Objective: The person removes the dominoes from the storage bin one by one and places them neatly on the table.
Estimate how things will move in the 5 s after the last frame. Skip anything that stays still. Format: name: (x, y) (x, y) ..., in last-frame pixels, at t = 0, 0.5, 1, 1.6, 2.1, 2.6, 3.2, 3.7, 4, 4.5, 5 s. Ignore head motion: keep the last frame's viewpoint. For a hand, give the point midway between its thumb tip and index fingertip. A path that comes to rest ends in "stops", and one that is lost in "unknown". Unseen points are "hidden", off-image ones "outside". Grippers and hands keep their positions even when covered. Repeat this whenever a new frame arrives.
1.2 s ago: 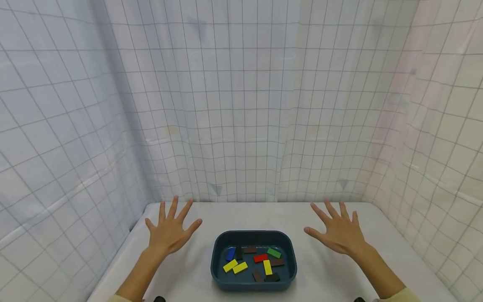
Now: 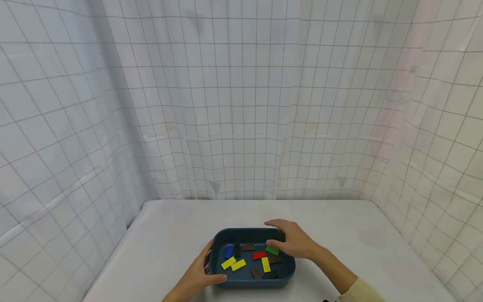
yellow domino: (239, 265) (239, 265) (239, 265) (239, 266) (246, 253) (258, 243) (280, 232) (300, 226) (312, 226) (323, 230) (321, 229)
right hand: (257, 233) (237, 248) (231, 262) (230, 264) (238, 254) (251, 244) (273, 233) (292, 228) (304, 229) (316, 233) (315, 232)

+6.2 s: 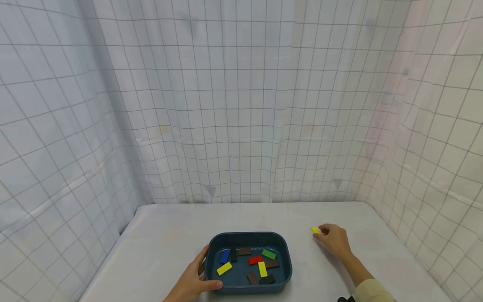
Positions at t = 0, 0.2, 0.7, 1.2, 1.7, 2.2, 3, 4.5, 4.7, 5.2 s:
yellow domino: (224, 268) (224, 268) (224, 268) (224, 268) (224, 268) (224, 268) (224, 268) (234, 253) (237, 249) (247, 241)
right hand: (309, 232) (305, 230) (292, 225) (274, 223) (249, 231) (228, 246) (217, 265) (228, 254) (231, 250) (241, 242)

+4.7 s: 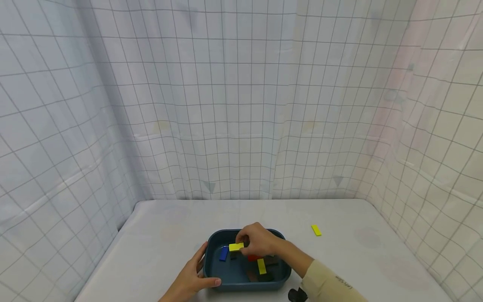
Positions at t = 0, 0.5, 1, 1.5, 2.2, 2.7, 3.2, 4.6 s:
yellow domino: (236, 247) (246, 239) (260, 231) (275, 223) (301, 217) (315, 220) (324, 224) (323, 227)
right hand: (230, 248) (240, 240) (253, 232) (268, 225) (293, 219) (308, 222) (317, 227) (319, 230)

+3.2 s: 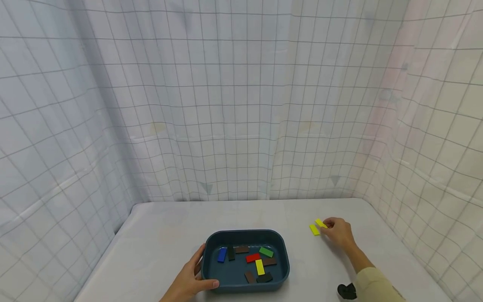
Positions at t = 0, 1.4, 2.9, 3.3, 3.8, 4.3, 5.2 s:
right hand: (315, 226) (317, 229) (285, 219) (267, 221) (246, 238) (240, 251) (240, 259)

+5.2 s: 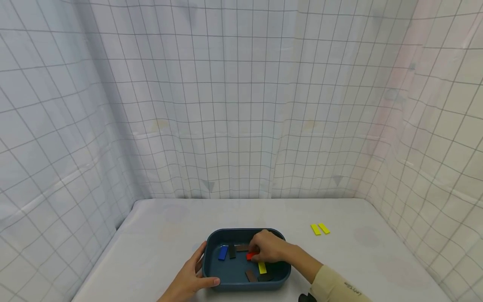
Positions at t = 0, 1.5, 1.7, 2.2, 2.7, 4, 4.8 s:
red domino: (251, 256) (264, 234) (270, 230) (287, 220) (309, 211) (333, 225) (332, 224)
right hand: (242, 257) (254, 235) (260, 231) (277, 222) (300, 213) (325, 227) (325, 224)

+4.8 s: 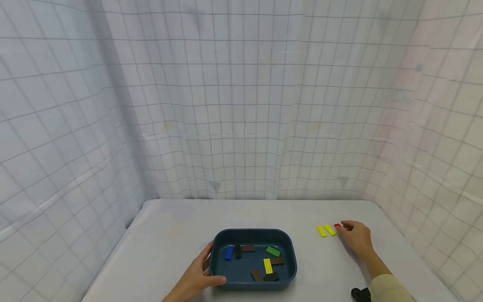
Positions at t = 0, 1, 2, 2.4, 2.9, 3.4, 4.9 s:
right hand: (331, 225) (309, 218) (285, 218) (272, 221) (258, 231) (244, 243) (242, 255)

